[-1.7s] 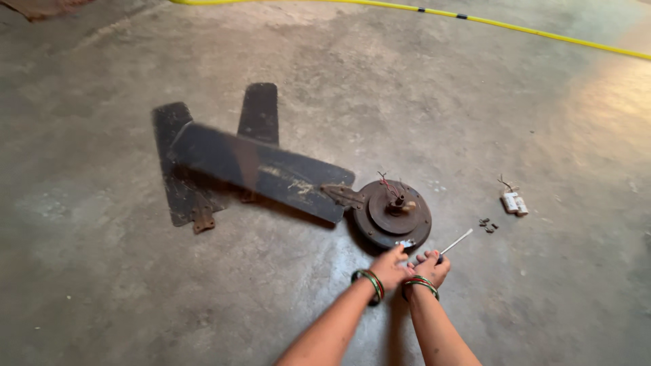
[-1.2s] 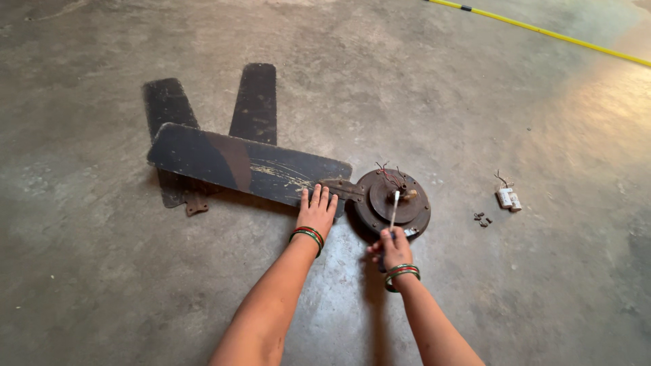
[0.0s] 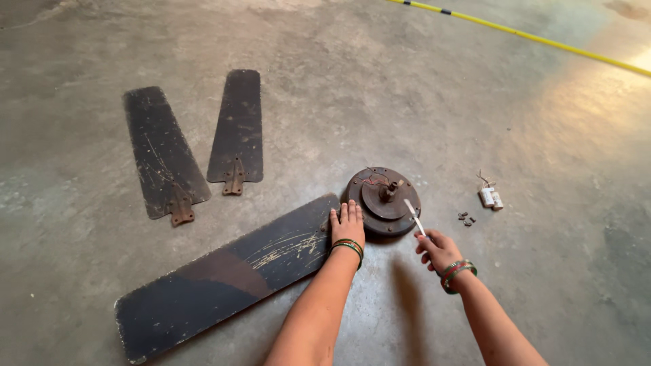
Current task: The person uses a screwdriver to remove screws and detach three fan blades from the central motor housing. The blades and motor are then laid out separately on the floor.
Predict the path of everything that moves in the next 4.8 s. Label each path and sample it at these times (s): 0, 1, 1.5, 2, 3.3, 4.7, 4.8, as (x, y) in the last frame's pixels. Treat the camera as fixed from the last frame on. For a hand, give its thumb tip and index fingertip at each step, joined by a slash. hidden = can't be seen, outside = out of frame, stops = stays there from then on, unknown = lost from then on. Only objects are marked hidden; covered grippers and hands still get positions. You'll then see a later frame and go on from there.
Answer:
blue-handled screwdriver: (423, 234) (374, 203) (359, 203) (362, 199) (367, 199) (386, 187) (385, 186)
left hand: (359, 225)/(357, 204) (356, 227)/(354, 201) (356, 220)/(351, 199) (356, 218)/(351, 198) (371, 201)/(368, 199) (392, 192)/(392, 177) (389, 189)/(391, 174)
right hand: (420, 237)/(414, 238) (378, 203)/(377, 206) (382, 204)/(375, 199) (371, 197)/(374, 195) (365, 186)/(377, 190) (391, 180)/(392, 175) (391, 182)/(388, 177)

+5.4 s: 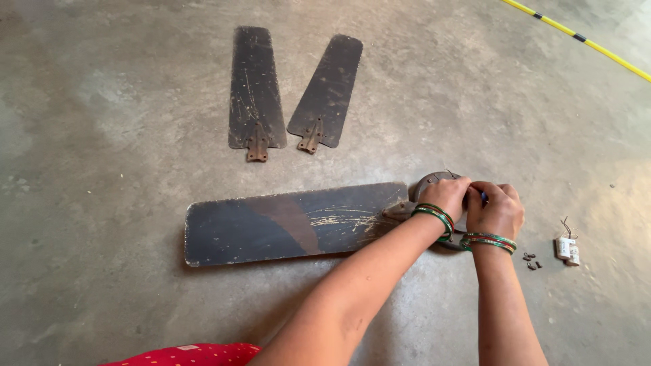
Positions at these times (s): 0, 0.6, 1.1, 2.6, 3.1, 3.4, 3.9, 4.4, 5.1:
blue-handled screwdriver: (473, 196) (466, 193) (462, 193) (474, 200) (458, 194) stops
left hand: (465, 191)/(466, 188) (463, 197)/(461, 190) (463, 201)/(460, 190) (465, 200)/(468, 194) (453, 199)/(455, 194) (455, 199)/(458, 194) (450, 196)/(451, 195) (458, 201)/(464, 191) (452, 203)/(460, 194)
right hand: (473, 188)/(474, 183) (469, 191)/(479, 189) (471, 191)/(478, 180) (472, 198)/(482, 187) (462, 198)/(461, 173) (464, 190)/(463, 176) (456, 196)/(462, 177) (473, 199)/(468, 177) (458, 194)/(457, 173)

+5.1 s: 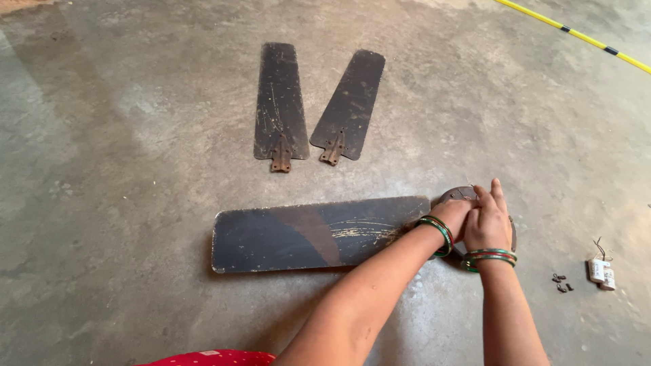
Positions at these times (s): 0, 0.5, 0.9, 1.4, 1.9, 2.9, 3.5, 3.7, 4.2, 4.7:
blue-handled screwdriver: (479, 206) (476, 204) (474, 211) (474, 207) (475, 203) (478, 241) (487, 247) (481, 243) (473, 238) (471, 234)
left hand: (472, 217)/(480, 208) (467, 206)/(468, 205) (468, 209)/(475, 200) (479, 205)/(486, 194) (470, 206)/(475, 193) (482, 252)/(483, 243) (423, 244)/(429, 232) (430, 245)/(436, 230) stops
right hand: (478, 208)/(477, 188) (478, 207)/(476, 189) (467, 210)/(478, 205) (482, 203)/(490, 200) (479, 210)/(488, 194) (493, 247)/(505, 247) (506, 257)/(501, 248) (499, 255)/(493, 244) (488, 247)/(485, 237) (485, 234)/(482, 237)

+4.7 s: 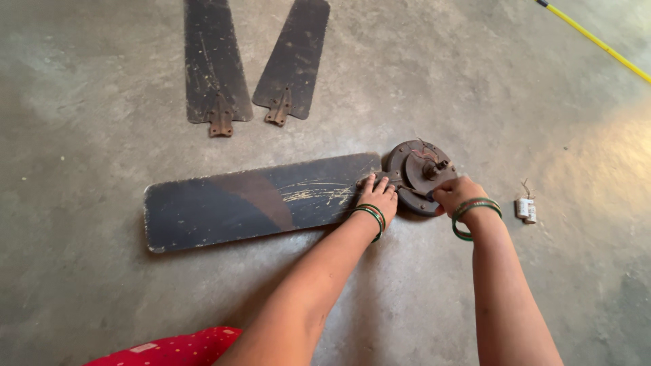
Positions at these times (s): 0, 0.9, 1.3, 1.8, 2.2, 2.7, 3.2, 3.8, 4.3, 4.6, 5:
blue-handled screwdriver: (425, 195) (414, 191) (427, 186) (429, 183) (426, 183) (415, 184) (433, 184) (425, 190) hidden hidden hidden
left hand: (389, 207)/(394, 191) (387, 204)/(394, 192) (417, 206)/(410, 201) (422, 193)/(413, 189) (420, 191)/(422, 182) (419, 194)/(416, 183) (425, 192)/(435, 183) (423, 200)/(429, 192) (420, 200)/(427, 193) (418, 200)/(435, 186) (429, 201)/(440, 190)
right hand: (438, 194)/(435, 197) (428, 195)/(429, 196) (429, 186)/(441, 176) (443, 172)/(451, 170) (436, 182)/(438, 171) (428, 189)/(421, 175) (441, 183)/(446, 179) (438, 198)/(430, 189) (430, 189)/(437, 189) (430, 193)/(434, 192) (435, 200)/(446, 193)

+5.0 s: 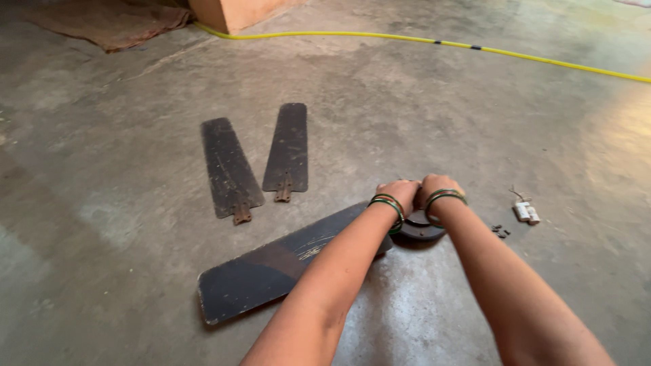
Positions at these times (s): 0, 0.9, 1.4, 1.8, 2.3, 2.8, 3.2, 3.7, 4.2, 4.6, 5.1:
blue-handled screwdriver: hidden (414, 181) (416, 177) (411, 175) (421, 176) (410, 176) (411, 180) (405, 200) (389, 202) (402, 199) (399, 199)
left hand: (414, 203)/(420, 192) (415, 195)/(414, 177) (413, 184)/(416, 176) (412, 178)/(413, 173) (422, 185)/(421, 176) (421, 187)/(412, 178) (408, 194)/(409, 184) (390, 247)/(391, 213) (392, 226)/(392, 213) (392, 232)/(393, 215) (397, 221)/(396, 199)
right hand: (419, 201)/(427, 193) (415, 190)/(416, 183) (413, 178)/(418, 175) (412, 174)/(414, 164) (417, 175)/(425, 174) (413, 176)/(408, 172) (412, 179)/(417, 175) (413, 201)/(422, 193) (403, 207)/(407, 206) (405, 194)/(419, 186) (407, 191)/(411, 185)

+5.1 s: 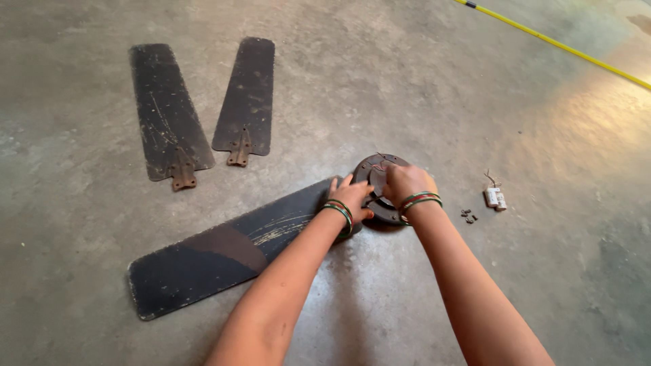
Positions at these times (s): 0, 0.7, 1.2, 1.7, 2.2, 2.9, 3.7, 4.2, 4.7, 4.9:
blue-handled screwdriver: (378, 197) (405, 173) (404, 182) (395, 187) (388, 189) (387, 186) (368, 306) (382, 254) (406, 216) (399, 220)
left hand: (371, 217)/(372, 191) (393, 177)/(397, 176) (364, 194)/(375, 176) (347, 204)/(363, 195) (353, 200)/(366, 191) (365, 209)/(377, 200) (368, 268)/(372, 259) (378, 242)/(381, 238) (378, 200)/(383, 201) (377, 197)/(381, 200)
right hand: (388, 189)/(393, 182) (402, 164)/(422, 149) (416, 168)/(429, 159) (401, 178)/(412, 167) (396, 187)/(397, 175) (394, 179)/(391, 163) (375, 280)/(384, 280) (384, 251)/(386, 248) (404, 223)/(411, 226) (394, 227)/(401, 227)

